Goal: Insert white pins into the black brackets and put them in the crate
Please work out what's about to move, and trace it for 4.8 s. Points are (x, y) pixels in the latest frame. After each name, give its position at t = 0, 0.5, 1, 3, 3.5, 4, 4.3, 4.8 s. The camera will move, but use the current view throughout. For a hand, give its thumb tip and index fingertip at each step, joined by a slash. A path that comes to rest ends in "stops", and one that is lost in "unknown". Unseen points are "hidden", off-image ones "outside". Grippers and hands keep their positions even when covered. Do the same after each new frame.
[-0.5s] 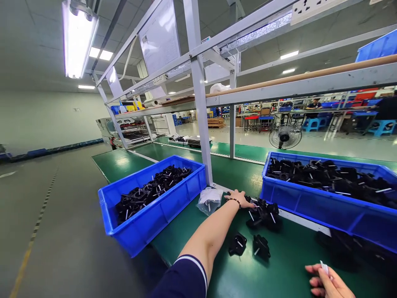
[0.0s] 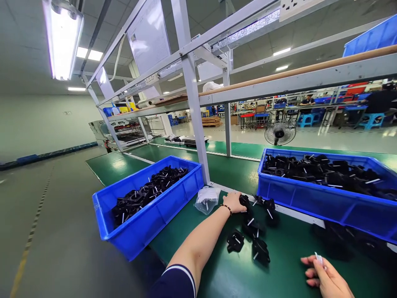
bunch of black brackets with pins: (246, 202) (250, 206) (260, 208) (185, 157) hidden hidden hidden hidden
bunch of black brackets with pins: (251, 240) (251, 240) (251, 240) (251, 240) (251, 240) (263, 244) (267, 243) (260, 244)
left hand: (247, 210)/(242, 196) (247, 212)/(247, 193) (258, 217)/(261, 207) (181, 164)/(183, 156) (221, 191)/(219, 177) (281, 271)/(274, 233) (282, 268)/(279, 238) (262, 277)/(258, 225)

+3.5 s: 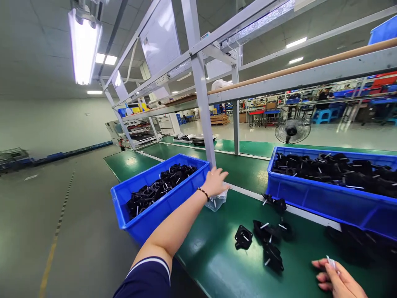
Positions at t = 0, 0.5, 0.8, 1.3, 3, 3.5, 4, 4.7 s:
bunch of black brackets with pins: (261, 240) (272, 242) (276, 242) (268, 242) (200, 182) (167, 178) hidden hidden
left hand: (229, 189)/(228, 175) (291, 270)/(284, 232) (292, 267)/(289, 238) (271, 273)/(267, 224) (203, 194)/(203, 177) (162, 180)/(161, 167) (253, 217)/(251, 190) (306, 233)/(293, 209)

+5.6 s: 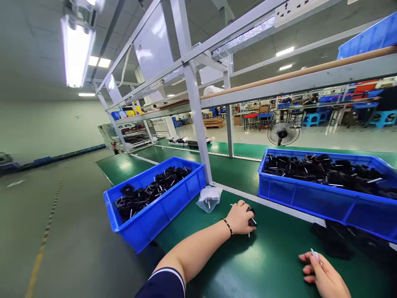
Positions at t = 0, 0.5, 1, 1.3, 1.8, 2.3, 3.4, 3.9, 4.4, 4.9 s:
small white pins: (315, 255) (316, 256) (317, 257) (321, 256) (306, 246) (340, 224) (307, 212) (296, 234) (301, 238) (305, 242)
bunch of black brackets with pins: (249, 217) (150, 189) hidden hidden hidden hidden hidden hidden hidden hidden
black plastic bracket: hidden hidden hidden hidden hidden hidden (299, 216) (284, 227) stops
left hand: (256, 230)/(252, 218) (171, 182)/(165, 171) (268, 253)/(268, 230) (313, 292)/(307, 255) (285, 240)/(290, 242) (281, 234)/(285, 233) (277, 241)/(283, 224) (277, 243)/(283, 223) (265, 217)/(268, 214) (280, 241)/(290, 238)

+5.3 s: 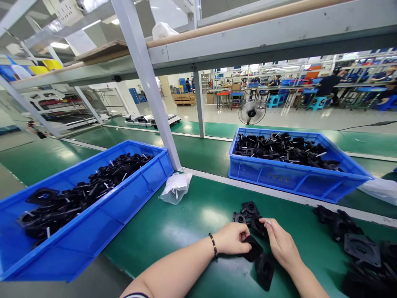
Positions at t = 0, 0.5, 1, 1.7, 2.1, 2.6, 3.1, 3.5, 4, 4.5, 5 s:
small white pins: (268, 222) (269, 225) (270, 229) (283, 225) (285, 224) (281, 223) (280, 219) (278, 218) (278, 218) (277, 216) (280, 215)
black plastic bracket: (252, 248) (221, 201) (223, 205) (225, 205) stops
black plastic bracket: (264, 272) (264, 272) (264, 272) (264, 272) (264, 272) (264, 272) (260, 268) (258, 256) (264, 268) (247, 266) (243, 238)
left hand: (250, 247)/(247, 241) (225, 204)/(223, 201) (217, 206)/(215, 187) (223, 217)/(230, 196) (226, 211)/(228, 198) (244, 229)/(246, 215) (255, 258)/(259, 255) (248, 246)/(253, 243) (249, 264)/(262, 257) (256, 271)/(258, 265) (245, 242)/(259, 246)
right hand: (266, 225)/(261, 223) (271, 221)/(269, 226) (257, 229)/(262, 225) (272, 223)/(272, 227) (274, 222)/(274, 223) (271, 220)/(274, 224) (276, 219)/(276, 225) (276, 218)/(274, 224) (275, 217)/(274, 223) (277, 215)/(273, 219) (282, 215)/(275, 219)

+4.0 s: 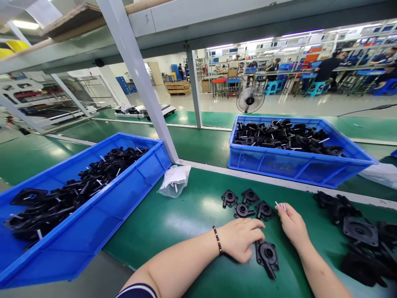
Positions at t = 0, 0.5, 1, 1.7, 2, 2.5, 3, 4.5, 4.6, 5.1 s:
small white pins: (280, 206) (279, 204) (282, 203) (327, 189) (293, 197) (269, 209) (273, 209) (291, 209) (293, 210) (301, 209)
black plastic bracket: (243, 211) (243, 211) (243, 211) (238, 208) (236, 206) (233, 203) (226, 195) (223, 192) stops
black plastic bracket: (264, 210) (264, 210) (264, 210) (264, 210) (264, 210) (253, 207) (242, 204) (238, 203) stops
black plastic bracket: (267, 255) (252, 254) (249, 229) (254, 230) (256, 231) (259, 232) hidden (222, 210) stops
black plastic bracket: hidden hidden hidden hidden (290, 201) (268, 217) (269, 220) (263, 237) (259, 240) (251, 235)
black plastic bracket: hidden hidden hidden (323, 197) (310, 200) (284, 207) (281, 206) (267, 221) stops
black plastic bracket: hidden hidden hidden hidden hidden hidden hidden (287, 216) (288, 219) (288, 224)
left hand: (252, 252)/(265, 245) (260, 259)/(261, 252) (249, 231)/(262, 235) (253, 233)/(257, 216) (252, 230)/(254, 211) (247, 229)/(266, 221) (240, 215)/(249, 206) (257, 240)/(265, 228) (254, 232)/(262, 225) (246, 218)/(254, 216)
right hand: (277, 206)/(276, 211) (279, 204)/(274, 208) (284, 203)/(277, 207) (326, 188)/(326, 190) (296, 199)/(292, 200) (275, 213)/(268, 209) (276, 214)/(269, 211) (291, 211)/(288, 213) (294, 212)/(291, 216) (298, 212)/(292, 213)

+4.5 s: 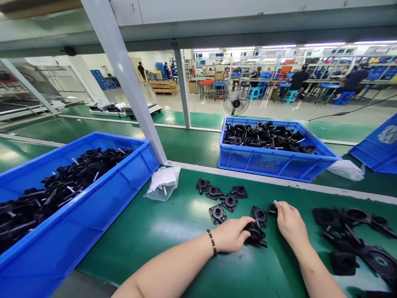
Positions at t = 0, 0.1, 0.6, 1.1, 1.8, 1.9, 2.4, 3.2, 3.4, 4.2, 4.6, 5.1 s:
small white pins: (277, 204) (278, 204) (285, 203) (287, 203) (296, 203) (292, 204) (283, 204) (273, 207) (272, 208) (328, 205) (284, 204) (292, 202)
black plastic bracket: (254, 233) (250, 235) (243, 232) (245, 234) (243, 236) (243, 229) (243, 226) (241, 222) (244, 224) (243, 220) stops
black plastic bracket: (259, 217) (259, 217) (259, 217) (259, 217) (259, 217) (259, 217) (259, 217) (257, 228) (262, 236) stops
black plastic bracket: (274, 210) (275, 213) (275, 218) (278, 221) (287, 224) (286, 224) (275, 209) (260, 211) (259, 211) (256, 210) stops
black plastic bracket: (325, 217) (325, 217) (325, 217) (325, 217) (325, 217) (325, 217) (325, 217) (325, 217) (325, 217) (319, 213) (295, 202) (285, 206)
left hand: (249, 236)/(256, 224) (246, 229)/(253, 221) (238, 216)/(245, 213) (241, 220)/(247, 220) (249, 241)/(249, 243) (251, 252)/(250, 251) (252, 245)/(255, 241) (249, 235)/(249, 239) (249, 235)/(249, 240) (248, 233)/(250, 235) (251, 242)/(253, 239) (251, 240)/(253, 238)
right hand: (277, 205)/(274, 208) (279, 206)/(277, 210) (283, 206)/(278, 207) (285, 206)/(281, 212) (295, 205)/(291, 213) (290, 205)/(287, 213) (282, 205)/(278, 209) (271, 208)/(267, 212) (271, 209)/(266, 212) (325, 207)/(316, 204) (285, 205)/(280, 207) (288, 204)/(281, 204)

